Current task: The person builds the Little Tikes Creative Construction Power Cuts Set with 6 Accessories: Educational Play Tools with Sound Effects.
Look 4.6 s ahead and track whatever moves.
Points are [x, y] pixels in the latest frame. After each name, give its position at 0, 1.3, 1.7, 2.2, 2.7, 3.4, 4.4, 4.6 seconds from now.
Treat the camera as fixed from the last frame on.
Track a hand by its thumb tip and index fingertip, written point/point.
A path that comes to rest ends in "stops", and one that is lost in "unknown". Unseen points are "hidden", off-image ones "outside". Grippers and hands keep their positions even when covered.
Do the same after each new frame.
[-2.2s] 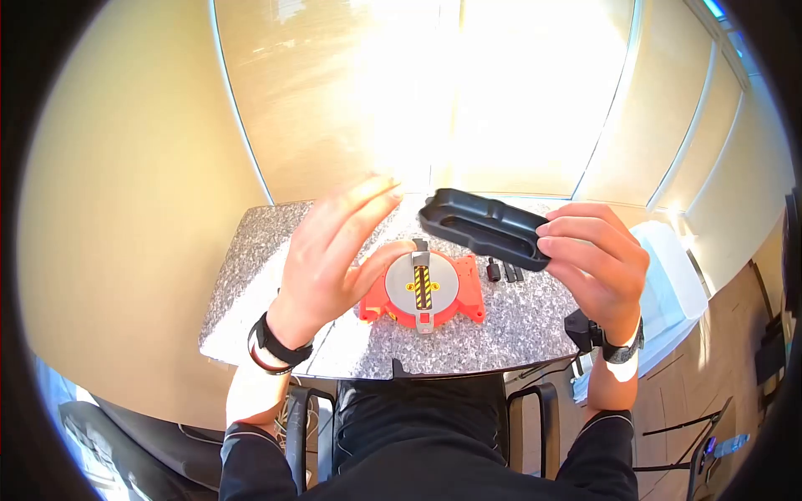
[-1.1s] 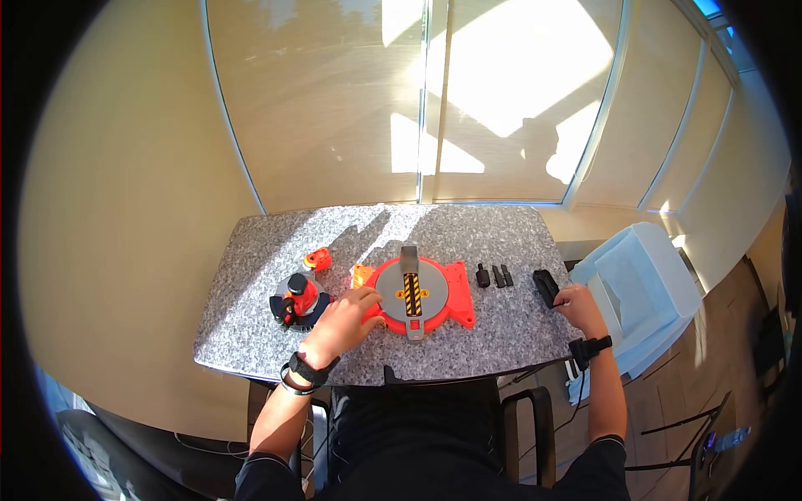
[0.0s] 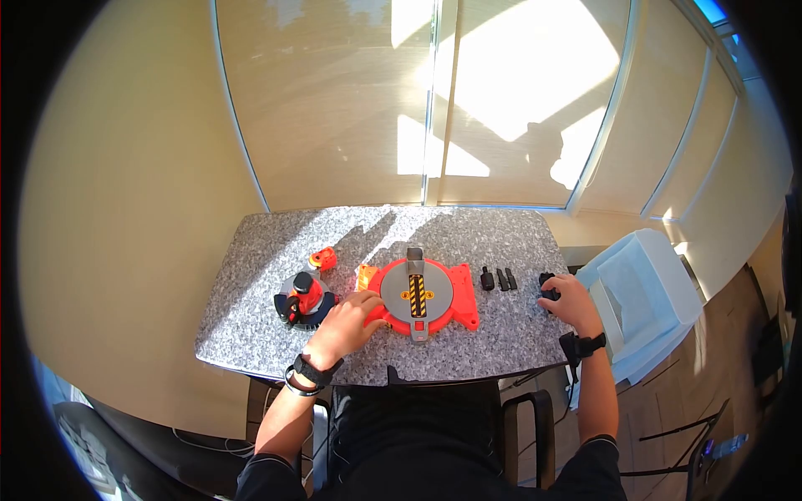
black screw-in knob: [487, 279] [486, 279] [487, 281] [482, 285] [451, 325] [448, 340] [468, 330] [469, 333]
left hand: [383, 321]/[381, 299] [390, 325]/[394, 293] [390, 324]/[395, 294] [390, 324]/[394, 295] [390, 324]/[395, 295] [399, 326]/[394, 292] [416, 327]/[412, 290] [417, 327]/[421, 294]
right hand: [541, 300]/[546, 288] [486, 287]/[480, 274] [490, 286]/[483, 275] [484, 295]/[479, 281] [456, 338]/[451, 318] [451, 353]/[441, 339] [470, 341]/[468, 321] [470, 344]/[470, 324]

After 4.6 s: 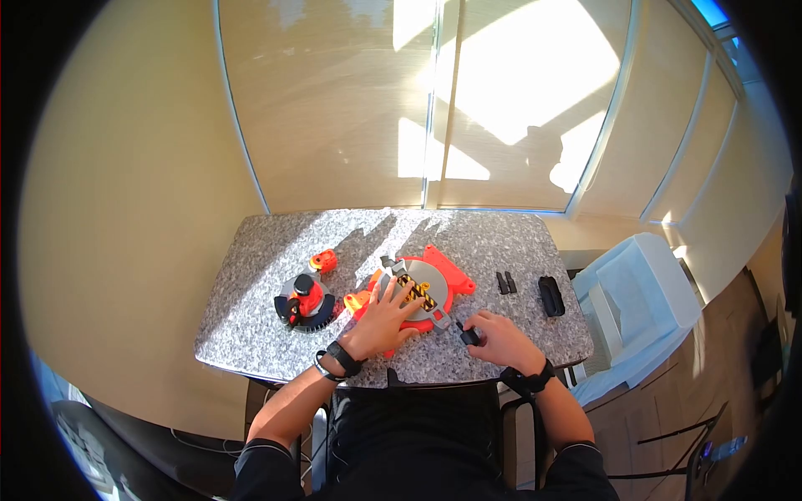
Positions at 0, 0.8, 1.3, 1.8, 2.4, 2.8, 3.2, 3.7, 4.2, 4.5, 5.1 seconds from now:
left hand: [417, 330]/[421, 297] [422, 330]/[423, 296] [420, 329]/[426, 297] [420, 350]/[435, 321] [423, 326]/[435, 316] stops
right hand: [470, 347]/[469, 327] [467, 345]/[463, 325] [469, 345]/[466, 326] [468, 344]/[465, 325] [468, 347]/[463, 327] [463, 347]/[459, 328] [459, 348]/[457, 329] [455, 349]/[458, 327] stops

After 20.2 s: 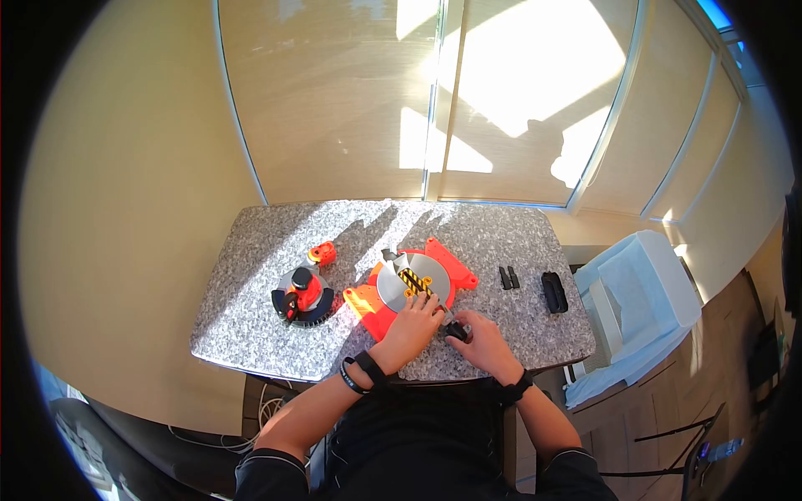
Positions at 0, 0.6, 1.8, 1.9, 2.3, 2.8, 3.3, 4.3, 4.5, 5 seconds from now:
left hand: [429, 321]/[436, 310] [429, 321]/[436, 309] [430, 321]/[437, 309] [429, 321]/[437, 309] [431, 321]/[437, 309] [432, 322]/[436, 311] [428, 322]/[436, 310] [428, 327]/[441, 302] [417, 325]/[418, 281] [397, 334]/[365, 318]
right hand: [450, 336]/[457, 317] [449, 336]/[456, 319] [448, 334]/[456, 316] [448, 334]/[456, 316] [451, 333]/[456, 318] [449, 336]/[458, 319] [451, 332]/[456, 320] [454, 326]/[460, 319] [469, 308]/[474, 301] [467, 283]/[458, 262]

